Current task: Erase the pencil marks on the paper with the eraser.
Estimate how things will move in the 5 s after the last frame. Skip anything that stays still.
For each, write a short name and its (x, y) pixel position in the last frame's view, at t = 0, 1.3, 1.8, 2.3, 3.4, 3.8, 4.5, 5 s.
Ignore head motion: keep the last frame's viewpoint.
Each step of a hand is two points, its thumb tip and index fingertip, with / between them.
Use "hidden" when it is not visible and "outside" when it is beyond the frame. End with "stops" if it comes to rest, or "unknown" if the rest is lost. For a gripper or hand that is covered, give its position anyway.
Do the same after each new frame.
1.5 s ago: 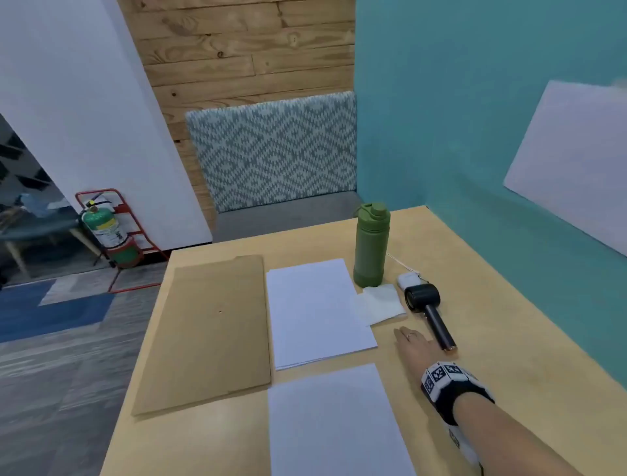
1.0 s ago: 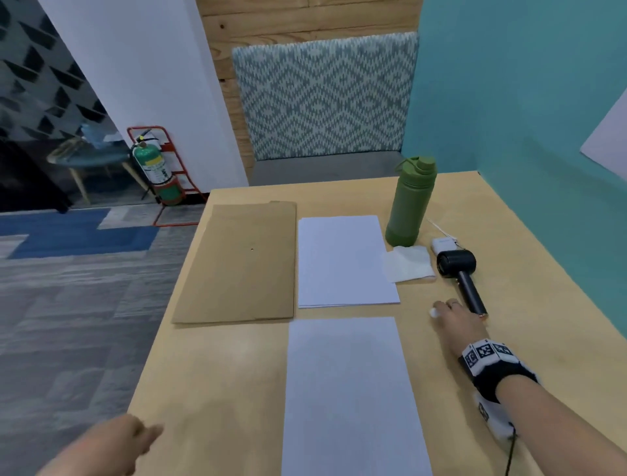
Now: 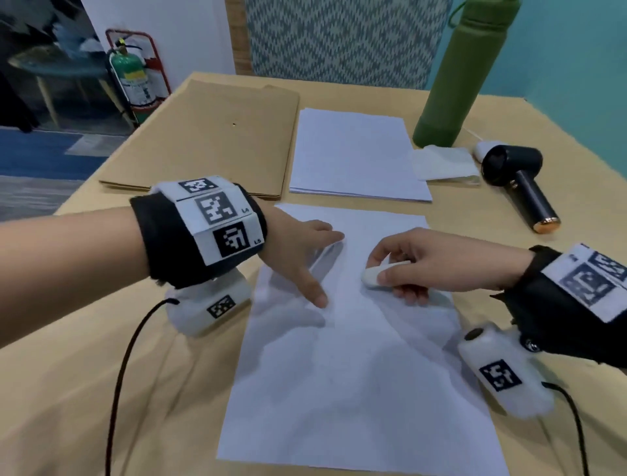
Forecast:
small white eraser: (382, 274) (372, 259) (373, 262) (370, 300) (375, 301) (380, 307) (375, 288) (376, 273)
white paper sheet with pencil marks: (357, 316) (365, 332) (364, 339) (367, 335) (365, 335) (364, 332) (360, 346) (360, 342)
left hand: (330, 301)/(341, 228) (337, 316)/(380, 229) (336, 316)/(386, 234) (330, 313)/(369, 225) (330, 313)/(369, 224) (332, 308)/(370, 221) (336, 343)/(387, 258) (335, 336)/(366, 242)
right hand: (373, 276)/(368, 278) (364, 263)/(370, 257) (369, 266)/(367, 259) (354, 310)/(369, 320) (363, 313)/(370, 317) (362, 316)/(377, 324) (360, 296)/(365, 293) (368, 278)/(380, 286)

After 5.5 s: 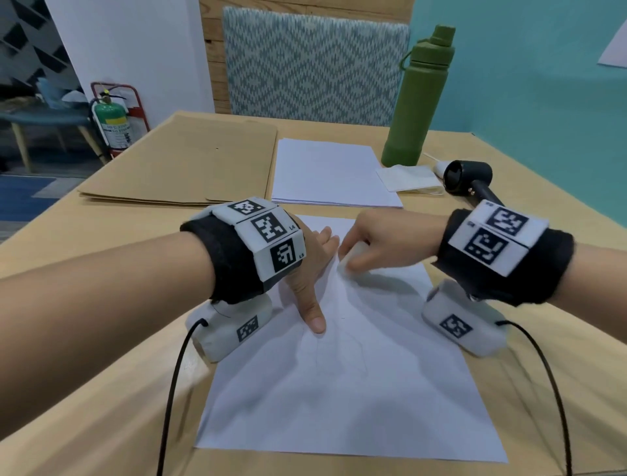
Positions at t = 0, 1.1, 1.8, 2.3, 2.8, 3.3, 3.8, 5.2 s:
small white eraser: (352, 258) (362, 243) (360, 273) (361, 247) (362, 276) (368, 281) (378, 256) (366, 265)
right hand: (346, 266)/(347, 272) (353, 250)/(352, 259) (350, 285)/(351, 288) (350, 258)/(363, 263) (361, 279)/(384, 285) (355, 297)/(386, 296) (364, 276)/(385, 277) (362, 272)/(379, 267)

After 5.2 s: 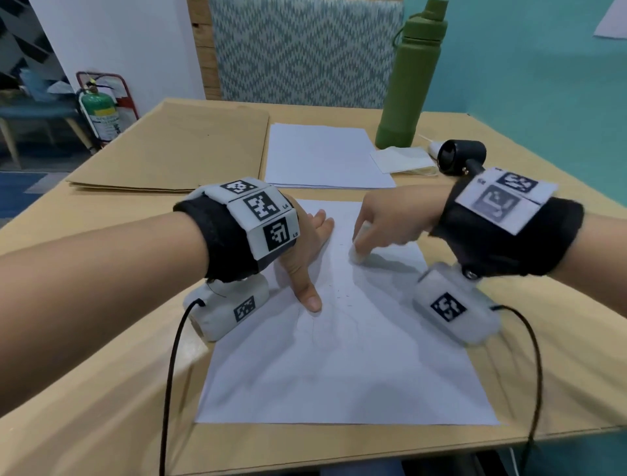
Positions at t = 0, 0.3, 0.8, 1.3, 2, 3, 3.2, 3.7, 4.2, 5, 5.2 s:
small white eraser: (360, 245) (337, 249) (363, 228) (359, 260) (357, 232) (350, 268) (364, 240) (364, 255) (361, 243) (364, 239) (382, 276)
left hand: (316, 306)/(331, 211) (317, 306)/(334, 217) (316, 309)/(338, 215) (314, 313)/(343, 219) (312, 312)/(342, 218) (316, 313)/(345, 223) (347, 304)/(337, 234) (345, 305)/(351, 220) stops
right hand: (355, 252)/(372, 246) (338, 260)/(356, 249) (358, 237)/(375, 238) (352, 269)/(364, 272) (349, 243)/(367, 240) (344, 280)/(374, 276) (350, 254)/(375, 255) (352, 264)/(353, 265) (351, 252)/(355, 254) (355, 252)/(361, 255) (371, 296)/(396, 301)

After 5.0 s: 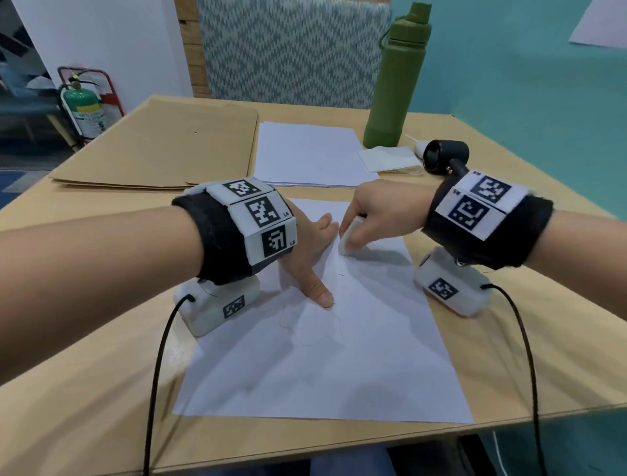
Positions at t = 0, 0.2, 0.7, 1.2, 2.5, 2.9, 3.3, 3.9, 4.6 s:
small white eraser: (351, 236) (367, 271) (365, 265) (355, 235) (353, 228) (360, 231) (360, 241) (354, 278) (371, 230)
white paper sheet with pencil marks: (326, 292) (330, 296) (331, 295) (327, 294) (328, 299) (327, 300) (327, 300) (326, 301) (338, 308)
left hand: (330, 302)/(340, 216) (330, 303)/(337, 217) (331, 303)/(338, 216) (331, 304)/(339, 215) (330, 309)/(342, 220) (328, 311)/(342, 222) (328, 311)/(342, 222) (328, 312)/(343, 225) (262, 307)/(277, 214)
right hand: (342, 249)/(348, 252) (357, 290)/(381, 295) (354, 282)/(371, 291) (346, 246)/(353, 252) (342, 240)/(357, 243) (352, 238)/(360, 243) (351, 245)/(354, 249) (344, 283)/(351, 293) (357, 242)/(372, 245)

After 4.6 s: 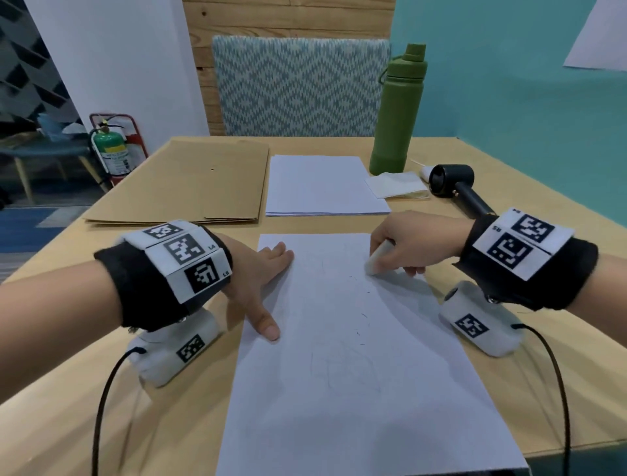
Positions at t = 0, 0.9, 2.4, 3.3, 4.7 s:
small white eraser: (379, 257) (308, 308) (309, 309) (306, 293) (307, 314)
white paper sheet with pencil marks: (351, 335) (356, 328) (354, 330) (354, 329) (364, 333)
right hand: (366, 270)/(381, 272) (305, 329)/(320, 325) (308, 308)/(314, 300) (304, 294)/(308, 290) (307, 315)/(307, 312)

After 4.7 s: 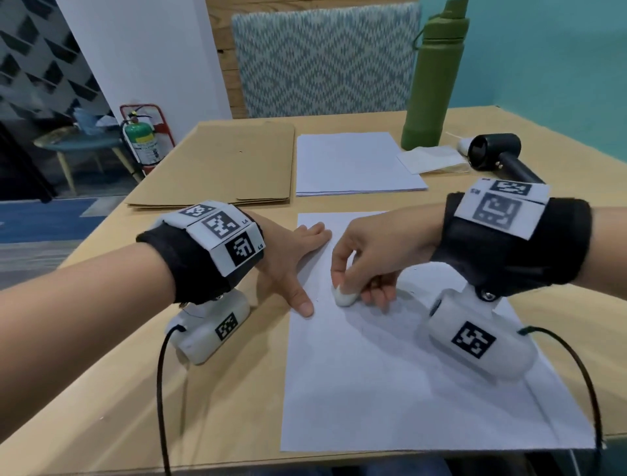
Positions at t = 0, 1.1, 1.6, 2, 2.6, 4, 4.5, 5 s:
small white eraser: (346, 292) (346, 284) (339, 279) (330, 278) (338, 249) (335, 290) (336, 252) (324, 262)
left hand: (310, 313)/(329, 223) (309, 315)/(330, 225) (310, 316)/(333, 231) (311, 312)/(339, 234) (309, 317)/(337, 228) (310, 315)/(333, 235) stops
right hand: (347, 293)/(346, 290) (348, 288)/(345, 283) (338, 281)/(338, 280) (331, 280)/(330, 278) (338, 254)/(336, 252) (331, 297)/(332, 293) (334, 257)/(339, 258) (321, 271)/(324, 271)

